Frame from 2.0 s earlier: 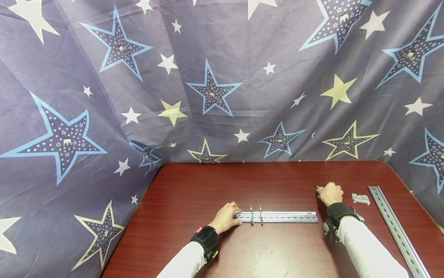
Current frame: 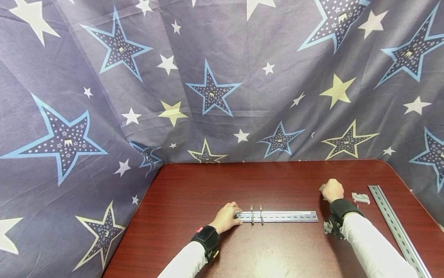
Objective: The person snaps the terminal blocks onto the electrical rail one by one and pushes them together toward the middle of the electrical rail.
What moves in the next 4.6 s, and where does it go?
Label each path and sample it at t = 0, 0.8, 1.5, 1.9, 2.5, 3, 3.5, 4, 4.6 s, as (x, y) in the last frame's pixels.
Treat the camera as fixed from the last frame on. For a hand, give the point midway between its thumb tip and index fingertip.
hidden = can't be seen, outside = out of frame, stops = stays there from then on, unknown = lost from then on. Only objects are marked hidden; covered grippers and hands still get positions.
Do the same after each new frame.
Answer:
grey terminal block: (323, 191) (318, 189) (303, 190) (291, 193) (283, 199) (277, 205) (274, 210) (273, 214) (271, 216)
right hand: (317, 189) (309, 187) (295, 187) (283, 190) (275, 196) (270, 201) (268, 206) (266, 210) (265, 212)

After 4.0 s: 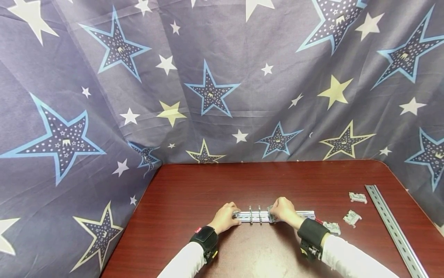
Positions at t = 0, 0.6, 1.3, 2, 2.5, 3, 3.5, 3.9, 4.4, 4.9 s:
right hand: (265, 210) (264, 212) (263, 211) (261, 209) (260, 209) (260, 208) (261, 207) (266, 204) (274, 202) (282, 204)

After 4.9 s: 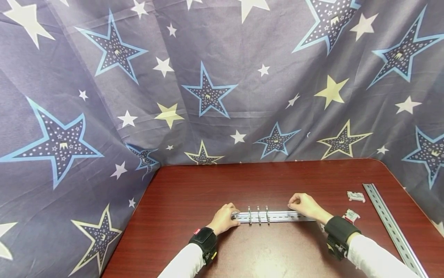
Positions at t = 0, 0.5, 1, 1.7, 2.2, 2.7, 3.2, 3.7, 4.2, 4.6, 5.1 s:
left hand: (231, 218) (231, 218) (231, 218) (231, 218) (232, 218) (237, 208) (250, 205) (258, 210) (260, 212) stops
right hand: (280, 204) (286, 208) (291, 212) (292, 215) stops

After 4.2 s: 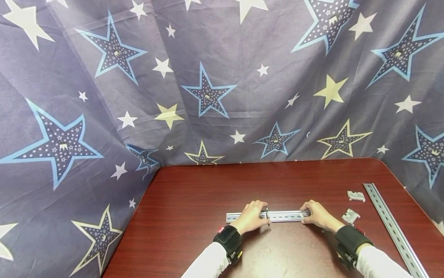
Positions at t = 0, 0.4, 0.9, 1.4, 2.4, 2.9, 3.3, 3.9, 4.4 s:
grey terminal block: (267, 215) (268, 215) (268, 215) (271, 216) (278, 215) stops
left hand: (260, 212) (260, 212) (260, 212) (263, 212) (270, 212) (271, 212) (271, 212) (268, 212) (265, 211)

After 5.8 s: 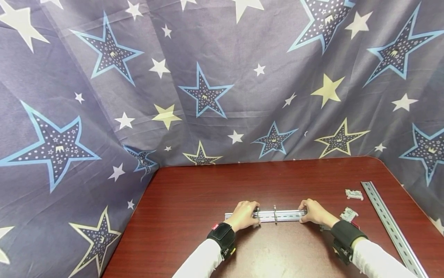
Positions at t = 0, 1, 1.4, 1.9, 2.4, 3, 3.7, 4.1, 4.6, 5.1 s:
grey terminal block: (259, 215) (267, 216) (269, 215) stops
left hand: (251, 212) (259, 212) (261, 212) (263, 212) (264, 212) (264, 211) (250, 209) (244, 211) (240, 214) (240, 214)

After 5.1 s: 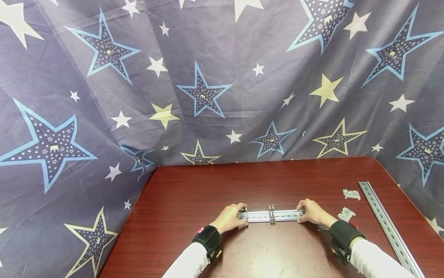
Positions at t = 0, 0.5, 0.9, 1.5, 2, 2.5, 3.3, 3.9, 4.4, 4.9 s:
grey terminal block: (246, 215) (249, 215) (252, 215) (258, 215) (259, 215) (263, 215) (267, 215) stops
left hand: (238, 214) (240, 214) (243, 214) (249, 214) (250, 213) (254, 214) (258, 213) (252, 213) (239, 216) (233, 217)

